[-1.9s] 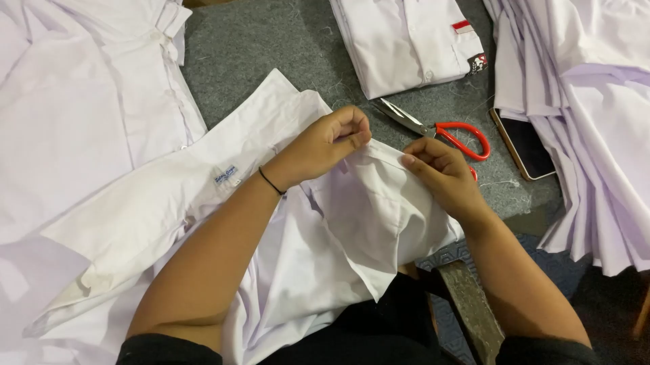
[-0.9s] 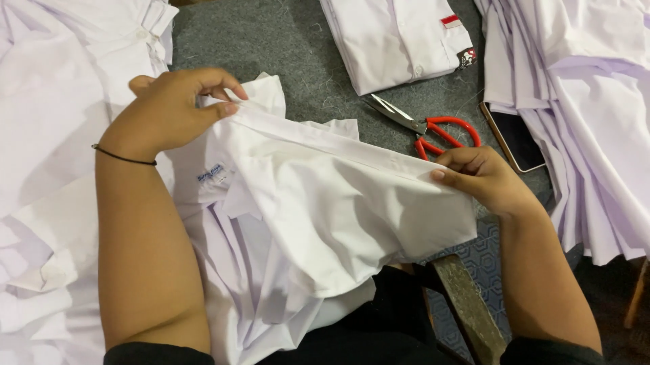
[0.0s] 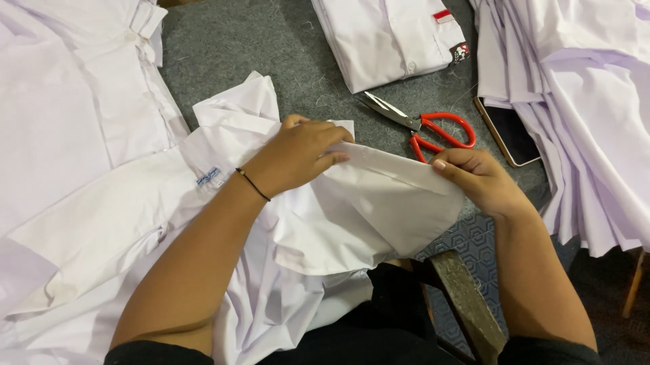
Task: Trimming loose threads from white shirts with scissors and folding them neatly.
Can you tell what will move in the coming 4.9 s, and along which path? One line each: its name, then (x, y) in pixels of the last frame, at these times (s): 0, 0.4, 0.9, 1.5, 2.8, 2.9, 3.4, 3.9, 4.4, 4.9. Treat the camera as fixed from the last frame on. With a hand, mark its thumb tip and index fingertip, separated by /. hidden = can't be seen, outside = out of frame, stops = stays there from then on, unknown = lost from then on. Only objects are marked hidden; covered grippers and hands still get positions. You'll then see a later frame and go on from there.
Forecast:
red-handled scissors: (417, 124) (417, 124) (417, 124) (417, 124) (411, 123) (412, 124) (411, 133) (498, 83) (429, 164) (367, 196)
left hand: (348, 157)/(350, 144) (289, 131)/(290, 118) (267, 88)/(283, 108) (283, 136)/(297, 145) (311, 143)/(315, 151) (306, 138)/(313, 151) (306, 137)/(312, 142) (307, 148)/(321, 143) (320, 146)/(318, 144) (324, 131)/(318, 135)
right hand: (435, 165)/(426, 177) (437, 185)/(441, 164) (466, 160)/(468, 172) (465, 177)/(450, 183) (428, 141)/(436, 134) (438, 145)/(435, 134) (429, 164)/(446, 147) (486, 104)/(500, 96) (476, 171)/(403, 184) (398, 180)/(359, 227)

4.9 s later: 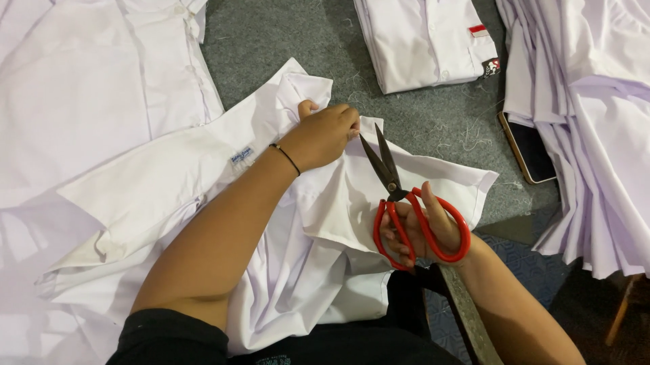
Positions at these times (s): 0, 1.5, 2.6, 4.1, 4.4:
red-handled scissors: (398, 195) (390, 192) (392, 188) (424, 143) (421, 140)
left hand: (356, 128)/(349, 131) (351, 131)/(348, 131) (351, 124)/(348, 131) (341, 126)/(349, 134) (345, 130)/(349, 137)
right hand: (429, 183)/(381, 224) (418, 179)/(369, 222) (421, 179)/(380, 220) (434, 168)/(452, 160) (429, 159)/(446, 152)

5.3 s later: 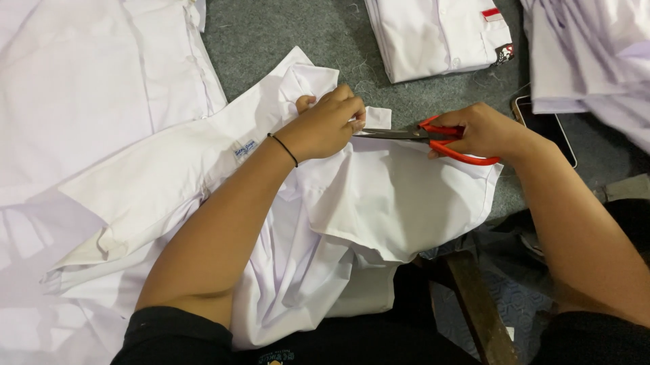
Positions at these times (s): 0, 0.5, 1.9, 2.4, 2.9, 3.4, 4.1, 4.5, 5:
red-handled scissors: (421, 134) (423, 133) (469, 109) (427, 136) (427, 131) (427, 134) (421, 136) (456, 106) (520, 121)
left hand: (359, 125)/(356, 126) (354, 119)/(358, 129) (355, 139)/(357, 143) (348, 124)/(347, 135) (340, 117)/(344, 129) (337, 119)/(348, 128) (326, 125)/(346, 129) (342, 87)/(343, 94) (400, 133)/(413, 116)
right hand: (438, 157)/(428, 131) (430, 157)/(451, 151) (477, 138)/(451, 129) (434, 173)/(436, 131) (436, 147)/(429, 127) (431, 154)/(423, 127) (428, 159)/(434, 135) (446, 137)/(469, 123) (498, 144)/(521, 145)

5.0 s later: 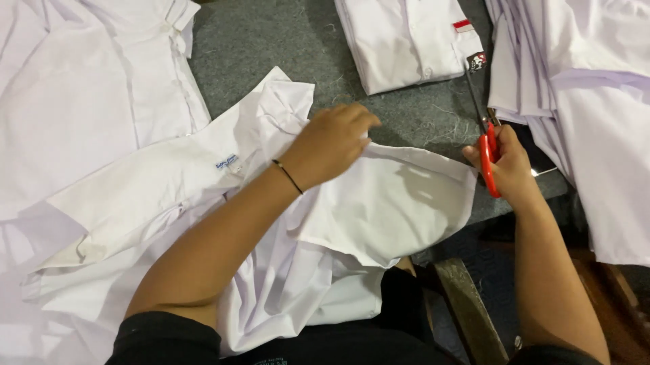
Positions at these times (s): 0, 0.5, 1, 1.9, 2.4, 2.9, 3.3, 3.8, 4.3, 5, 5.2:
white shirt with blue neck label: (284, 218) (289, 224) (293, 228) (295, 231) (291, 230) (289, 231) stops
red-handled scissors: (485, 127) (492, 174) (482, 191) (477, 191) (472, 189) (477, 192) (476, 202) (472, 202) (461, 202) (452, 197) (448, 198)
left hand: (365, 141)/(376, 125) (382, 176)/(380, 181) (397, 186)/(386, 180) (400, 185)/(397, 176) (398, 175)/(393, 175) (389, 185)/(392, 178) (382, 172)/(380, 176) (391, 182)/(389, 185) (388, 175)/(385, 181) (388, 171)/(385, 175) (386, 170)/(384, 174)
right hand: (468, 149)/(489, 149) (477, 185)/(481, 182) (464, 209)/(476, 203) (463, 209)/(474, 201) (461, 209)/(472, 200) (460, 216)/(474, 200) (460, 241)/(491, 211) (464, 251)/(489, 204) (454, 236)/(474, 201) (451, 225)/(471, 201) (447, 228)/(463, 196)

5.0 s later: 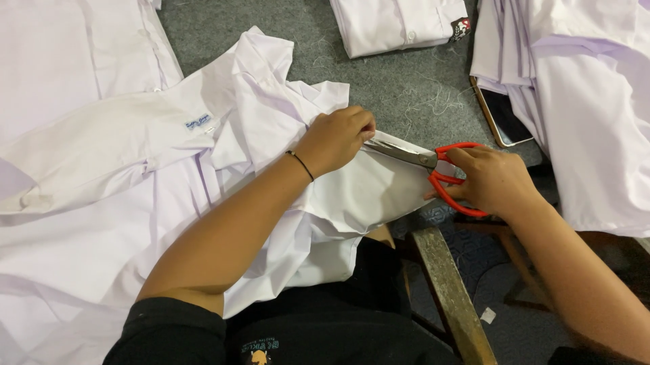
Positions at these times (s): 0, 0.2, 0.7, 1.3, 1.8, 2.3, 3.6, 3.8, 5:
white shirt with blue neck label: (261, 193) (259, 191) (259, 191) (260, 190) (260, 190) (259, 188) (263, 186) (265, 188) (236, 164)
red-handled scissors: (432, 160) (428, 161) (427, 161) (438, 155) (448, 146) (434, 112) (467, 114) stops
left hand: (368, 131)/(365, 136) (366, 130)/(364, 135) (366, 130)/(367, 132) (359, 123)/(363, 125) (362, 126)/(359, 127) (441, 260)/(467, 236) (343, 201)/(353, 183) (264, 124)/(261, 86) outside
right hand: (429, 188)/(450, 164) (425, 191)/(442, 158) (422, 194)/(446, 166) (428, 195)/(456, 160) (439, 175)/(462, 149) (435, 136)/(450, 117) (412, 156)/(411, 136) (420, 160)/(424, 133) (531, 20)/(548, 21)

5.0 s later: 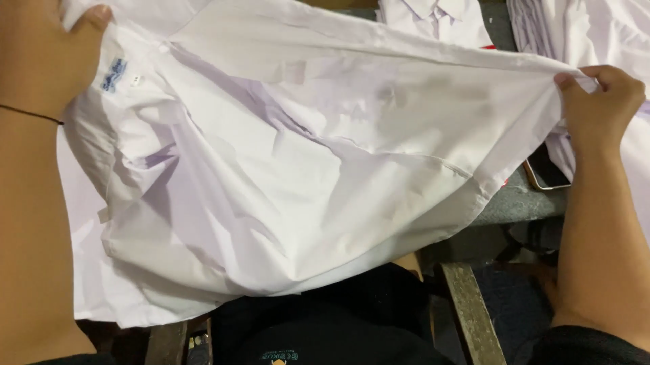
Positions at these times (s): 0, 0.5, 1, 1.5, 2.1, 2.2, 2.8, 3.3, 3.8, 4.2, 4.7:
white shirt with blue neck label: (295, 162) (273, 165) (271, 168) (269, 170) (269, 179) (269, 178) (272, 176) (267, 184) (264, 194) (254, 197) (251, 197)
left hand: (88, 10)/outside (151, 96)/(143, 61) (267, 176)/(265, 147) (263, 173)/(249, 124) (274, 179)/(259, 150) (276, 176)/(273, 151) (141, 100)/(106, 79) (118, 67)/(110, 38) (163, 100)/(160, 54) (158, 92)/(171, 81) (132, 58)/(122, 74)
right hand: (559, 76)/(574, 78) (455, 116)/(467, 97) (447, 174)/(452, 161) (486, 176)/(495, 159) (488, 208)/(477, 182) (485, 202)/(476, 183) (477, 169)/(496, 126) (539, 160)/(566, 128) (520, 172)/(519, 163) (531, 206)/(534, 217) (526, 208)/(510, 214)

